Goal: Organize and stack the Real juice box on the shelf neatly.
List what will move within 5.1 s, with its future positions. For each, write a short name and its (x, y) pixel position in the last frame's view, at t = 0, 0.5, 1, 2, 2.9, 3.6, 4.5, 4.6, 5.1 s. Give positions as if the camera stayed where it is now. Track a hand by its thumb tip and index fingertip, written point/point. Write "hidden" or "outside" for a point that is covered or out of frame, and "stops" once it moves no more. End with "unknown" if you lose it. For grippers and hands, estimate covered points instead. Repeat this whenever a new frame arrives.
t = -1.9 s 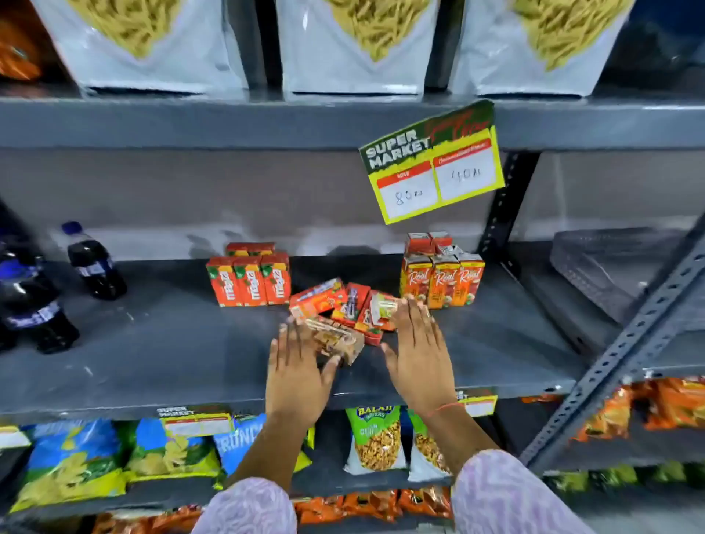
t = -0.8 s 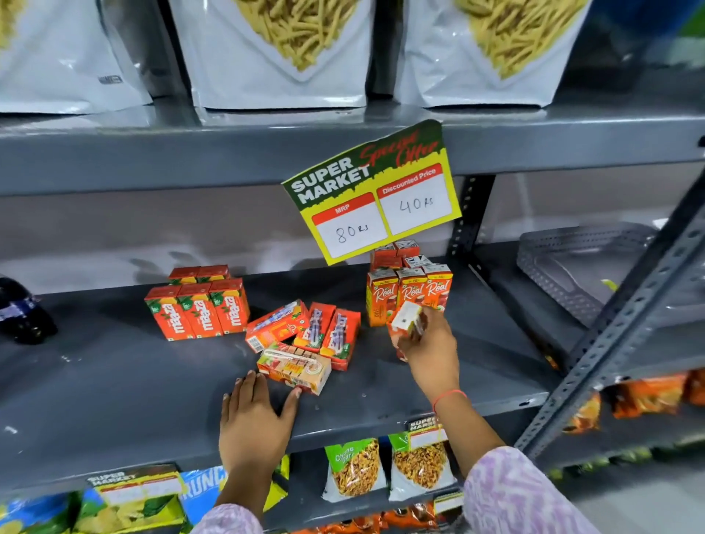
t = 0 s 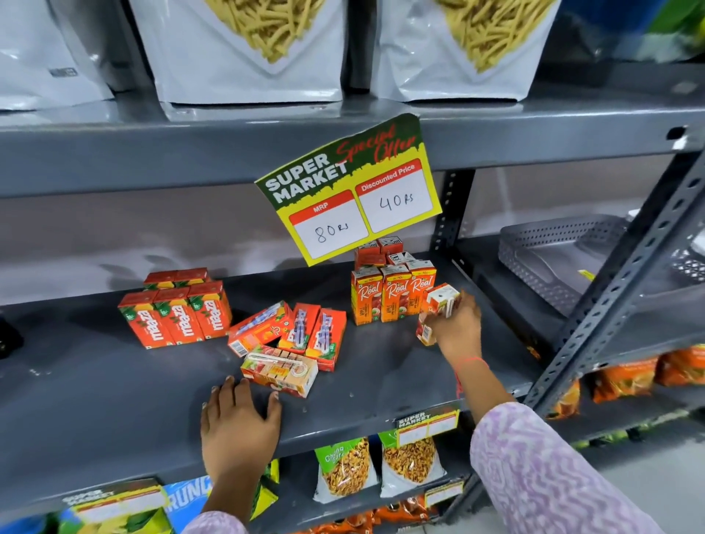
orange Real juice box: (280, 371) (280, 371) (280, 371) (280, 371) (275, 369) (304, 369) (396, 321) (400, 315) (393, 322)
left hand: (273, 398)/(240, 383) (273, 397)/(243, 389) (272, 402)/(242, 390) (272, 400)/(243, 387) (273, 398)/(243, 384) (267, 398)/(243, 385) (288, 382)/(268, 370) stops
right hand: (426, 316)/(456, 294) (445, 294)/(439, 289) (436, 288)/(454, 296) (427, 297)/(450, 286) (286, 392)/(306, 345) (304, 397)/(316, 378) (385, 346)/(396, 341) (386, 338)/(400, 335) (380, 349)/(409, 342)

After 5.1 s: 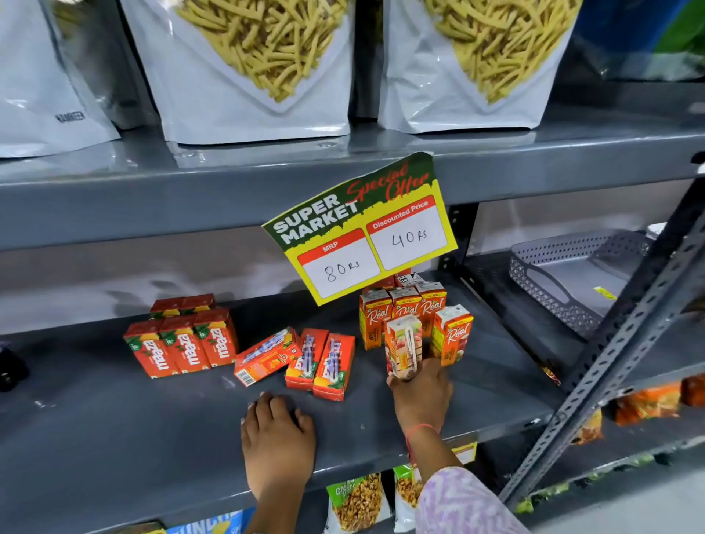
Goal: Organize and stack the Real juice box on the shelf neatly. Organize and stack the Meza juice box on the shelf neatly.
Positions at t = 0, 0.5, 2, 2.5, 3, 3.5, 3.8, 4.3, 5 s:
red Maaza juice box: (267, 356) (267, 356) (267, 356) (267, 356) (267, 356) (270, 356) (274, 355) (236, 358) (153, 392)
left hand: (297, 412)/(275, 398) (295, 411)/(273, 397) (295, 413)/(276, 400) (294, 411)/(277, 399) (299, 410)/(274, 393) (210, 437)/(187, 422) (132, 449)/(111, 430) (129, 443)/(110, 423) (128, 444)/(110, 428)
right hand: (390, 377)/(421, 369) (414, 371)/(424, 353) (422, 338)/(404, 316) (390, 327)/(409, 311) (378, 299)/(404, 300) (298, 353)/(301, 336) (298, 352)/(289, 318) (246, 340)/(230, 324) (144, 368)/(105, 366)

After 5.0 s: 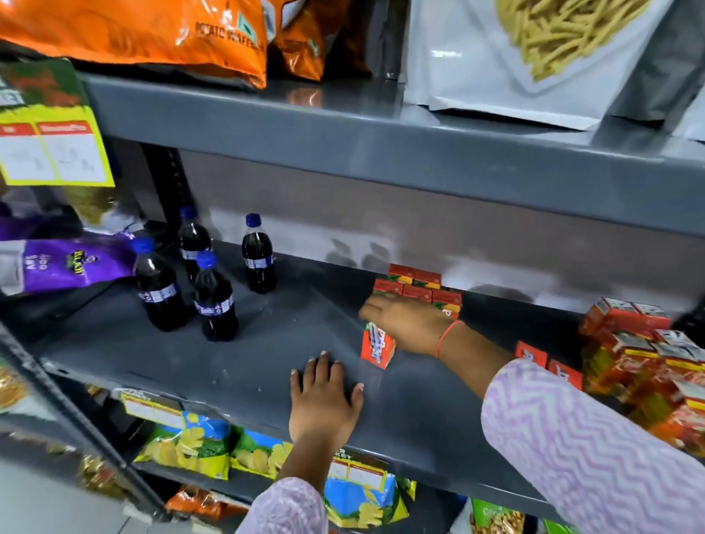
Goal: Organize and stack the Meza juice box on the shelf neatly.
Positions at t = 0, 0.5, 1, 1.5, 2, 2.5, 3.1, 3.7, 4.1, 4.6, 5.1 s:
red Maaza juice box: (531, 355) (531, 355) (531, 355) (531, 355) (531, 355) (531, 355) (521, 383) (503, 365) (498, 356) (500, 354) (440, 348)
left hand: (358, 381)/(338, 360) (358, 380)/(337, 357) (356, 382)/(338, 359) (358, 381)/(337, 357) (358, 381)/(337, 357) (364, 383)/(341, 360) (399, 393)/(378, 371) (401, 392)/(376, 368) stops
right hand: (391, 323)/(359, 308) (405, 313)/(369, 302) (379, 329)/(392, 307) (400, 329)/(383, 307) (387, 325)/(406, 314) (462, 321)/(466, 332) (527, 356)/(536, 346) (496, 366)/(497, 334) (500, 391)/(523, 354) (530, 354)/(529, 325) (448, 336)/(426, 304)

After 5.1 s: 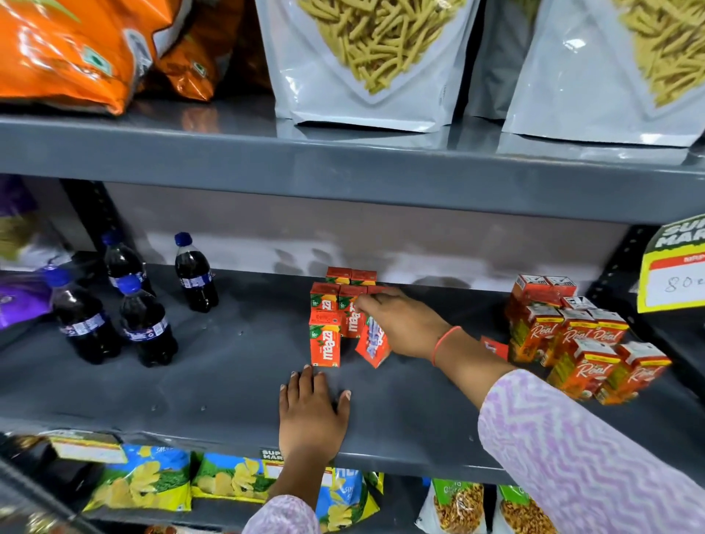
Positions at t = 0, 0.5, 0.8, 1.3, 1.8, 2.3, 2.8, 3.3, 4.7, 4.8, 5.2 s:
red Maaza juice box: (373, 340) (363, 341) stops
red Maaza juice box: (495, 349) (495, 349) (495, 349) (495, 349) (495, 349) (495, 349) (502, 369) (503, 358) (407, 345) (407, 344) (400, 341)
right hand: (378, 328)/(356, 300) (369, 330)/(340, 301) (373, 327)/(351, 311) (354, 306)/(365, 312) (366, 325)/(366, 311) (365, 323)/(368, 315) (465, 386)/(516, 369) (480, 372)/(522, 351) (422, 331)/(392, 310) (420, 331)/(395, 310) (403, 325)/(410, 316)

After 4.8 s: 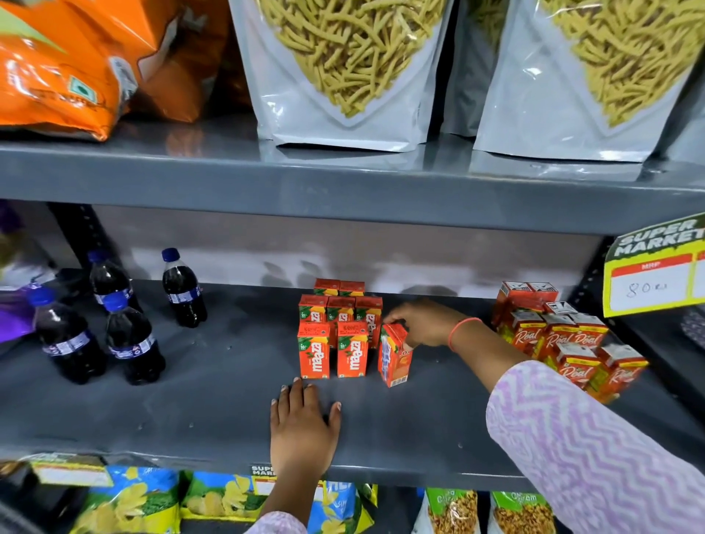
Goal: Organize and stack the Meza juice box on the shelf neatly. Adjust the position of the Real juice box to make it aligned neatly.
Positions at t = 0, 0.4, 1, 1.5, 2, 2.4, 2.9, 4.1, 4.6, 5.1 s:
orange Real juice box: (618, 371) (618, 371) (618, 371) (618, 371) (618, 371) (618, 371) (618, 371) (618, 371) (613, 375) (603, 375)
red Maaza juice box: (314, 350) (314, 350) (314, 350) (314, 350) (317, 349) (315, 349) (300, 374) (300, 389) stops
red Maaza juice box: (352, 349) (352, 349) (352, 349) (352, 349) (350, 349) (346, 349) (333, 375) (328, 390) stops
red Maaza juice box: (394, 355) (388, 352) (389, 350) (390, 349) (380, 348) (377, 348) (366, 374) (355, 390) stops
left hand: (336, 398)/(311, 377) (335, 399)/(308, 377) (335, 400)/(310, 379) (327, 384)/(286, 363) (338, 369)/(312, 362) (334, 364)/(315, 364) (321, 393)/(300, 391) (566, 424)/(514, 393) (562, 397)/(551, 397) (563, 391)/(547, 387)
right hand: (408, 341)/(383, 321) (391, 335)/(397, 326) (370, 333)/(406, 331) (396, 374)/(413, 354) (368, 367)/(377, 357) (359, 361)/(381, 361) (348, 389)/(374, 388) (650, 439)/(662, 424) (594, 401)/(591, 392) (579, 392)/(581, 391)

